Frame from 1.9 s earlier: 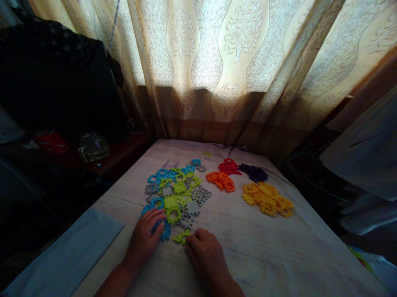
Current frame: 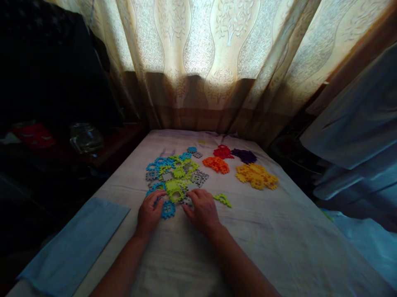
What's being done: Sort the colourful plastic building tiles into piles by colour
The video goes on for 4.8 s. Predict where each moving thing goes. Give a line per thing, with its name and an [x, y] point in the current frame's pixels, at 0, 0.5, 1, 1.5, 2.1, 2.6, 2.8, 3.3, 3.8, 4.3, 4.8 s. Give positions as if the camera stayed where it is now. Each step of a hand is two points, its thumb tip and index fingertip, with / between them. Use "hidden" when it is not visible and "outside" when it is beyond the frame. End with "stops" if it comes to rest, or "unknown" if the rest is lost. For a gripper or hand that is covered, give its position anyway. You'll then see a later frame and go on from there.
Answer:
lime green square tile with round hole: [176, 196] [175, 195] [226, 195] [224, 198] [224, 198] [224, 198] [224, 198] [224, 198] hidden hidden hidden
grey solid square tile: [192, 189] [192, 189] [192, 189] [192, 189] [191, 193] [188, 198] stops
lime green patterned square tile: [185, 182] [185, 182] [185, 182] [185, 182] [185, 182] [185, 182] [187, 184] [188, 185] [225, 191] stops
left hand: [162, 198]/[165, 194] [161, 197]/[165, 194] [162, 198]/[164, 194] [162, 197]/[165, 195] [172, 203]/[174, 195] [177, 209]/[181, 201] [176, 209]/[181, 201] [175, 207]/[179, 202] [175, 208]/[179, 202] [173, 203]/[176, 200] [157, 195]/[160, 190]
right hand: [185, 204]/[186, 196] [175, 201]/[174, 199] [230, 187]/[228, 193] [227, 186]/[225, 190] [191, 197]/[188, 195] [197, 193]/[193, 188] [195, 193]/[192, 190] [195, 193]/[193, 187] [232, 194]/[230, 189] [206, 185]/[202, 182] [176, 191]/[174, 186]

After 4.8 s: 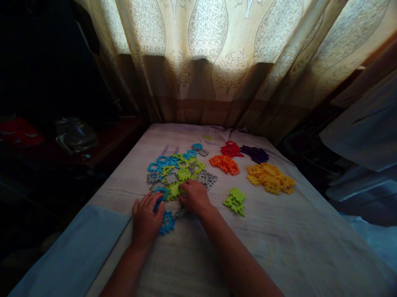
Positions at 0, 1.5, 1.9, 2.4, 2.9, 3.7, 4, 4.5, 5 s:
lime green solid square tile: [176, 190] [233, 197] [233, 197] hidden hidden hidden hidden hidden hidden
lime green perforated tile: [185, 187] [185, 187] [183, 187] [190, 185] [238, 197] [239, 200] hidden hidden hidden
lime green square window tile: hidden [170, 192] [170, 192] [170, 192] [170, 192] [170, 192] [168, 192] [218, 193] [228, 196]
right hand: [181, 196]/[178, 189] [196, 194]/[192, 190] [190, 192]/[186, 190] [193, 193]/[193, 187] [245, 204]/[246, 204] [175, 201]/[171, 189] [173, 199]/[173, 194] [223, 186]/[219, 185] [234, 189]/[230, 189]

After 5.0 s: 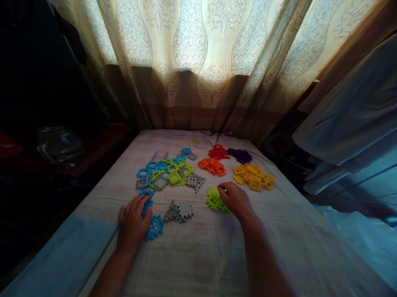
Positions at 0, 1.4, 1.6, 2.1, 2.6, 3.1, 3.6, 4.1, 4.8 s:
lime green toothed tile: [175, 177] [225, 195] [224, 197] hidden hidden hidden hidden hidden hidden
grey square frame tile: [193, 180] [193, 180] [193, 180] [193, 180] [191, 184] [185, 196] stops
lime green open triangular tile: hidden hidden hidden [183, 179] [183, 179] [187, 180] [207, 182] [230, 194] [233, 196]
right hand: [220, 189]/[217, 190] [232, 190]/[229, 192] [233, 195]/[230, 197] [225, 187]/[221, 187] [192, 190]/[190, 182] [189, 186]/[187, 183] [209, 186]/[209, 185] [236, 195]/[234, 197] [214, 189]/[213, 191]

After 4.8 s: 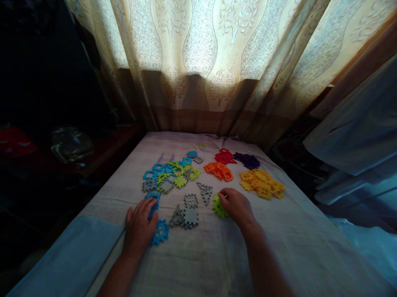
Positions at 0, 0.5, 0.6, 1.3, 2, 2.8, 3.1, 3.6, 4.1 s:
lime green solid gear-edged tile: [181, 181] [181, 181] [181, 181] [182, 181] [192, 179] [221, 203] [221, 203] hidden hidden
left hand: [154, 211]/[157, 202] [153, 209]/[157, 202] [153, 209]/[157, 203] [154, 209]/[157, 202] [154, 209]/[157, 203] [154, 209]/[156, 203] [154, 209]/[155, 202] [189, 184]/[190, 181] [196, 179]/[196, 177]
right hand: [221, 194]/[219, 197] [184, 191]/[184, 184] [180, 189]/[182, 183] [190, 183]/[187, 184] [195, 180]/[194, 182] [235, 194]/[232, 192] [260, 190]/[255, 193] [269, 192]/[263, 200] [270, 189]/[265, 199]

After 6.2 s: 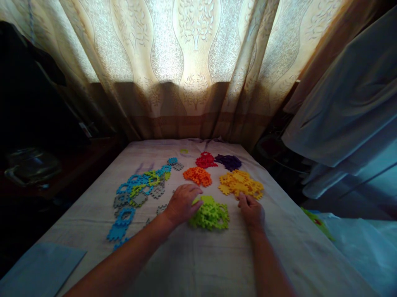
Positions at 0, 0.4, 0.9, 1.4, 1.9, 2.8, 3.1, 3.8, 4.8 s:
lime green small solid tile: [166, 176] [167, 175] [181, 184] [164, 172] [171, 183] [210, 196] stops
blue perforated tile: [165, 169] [165, 169] [186, 178] [169, 164] [164, 175] stops
lime green cut-out tile: hidden hidden hidden hidden hidden [139, 189] [152, 189] [182, 188] [204, 206]
left hand: [200, 201]/[202, 194] [166, 179]/[166, 181] [178, 188]/[179, 190] [161, 175]/[159, 177] [168, 182]/[166, 185] [174, 202]/[176, 200] [153, 186]/[155, 186] [177, 192]/[179, 192] [154, 180]/[157, 173]

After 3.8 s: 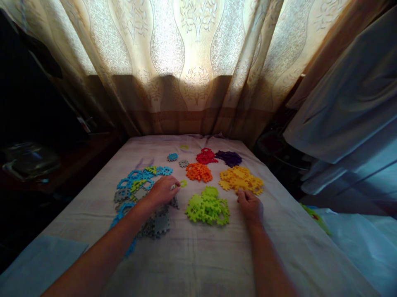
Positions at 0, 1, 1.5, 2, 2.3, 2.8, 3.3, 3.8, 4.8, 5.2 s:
lime green cut-out tile: [182, 184] [204, 202] hidden hidden hidden hidden hidden hidden hidden hidden
lime green open frame tile: [151, 172] [155, 170] [153, 171] [171, 174] [201, 195] [205, 197] hidden hidden hidden hidden
lime green lattice tile: [138, 185] [138, 185] [138, 185] [138, 185] [138, 185] [138, 185] [139, 183] [137, 185] [204, 202] hidden
left hand: [177, 188]/[179, 188] [154, 176]/[157, 169] [150, 174]/[153, 171] [170, 178]/[171, 176] [202, 199]/[201, 195] [160, 186]/[161, 183] [137, 185]/[136, 183] [135, 182]/[134, 180] [173, 192]/[175, 188] [143, 196]/[141, 188]

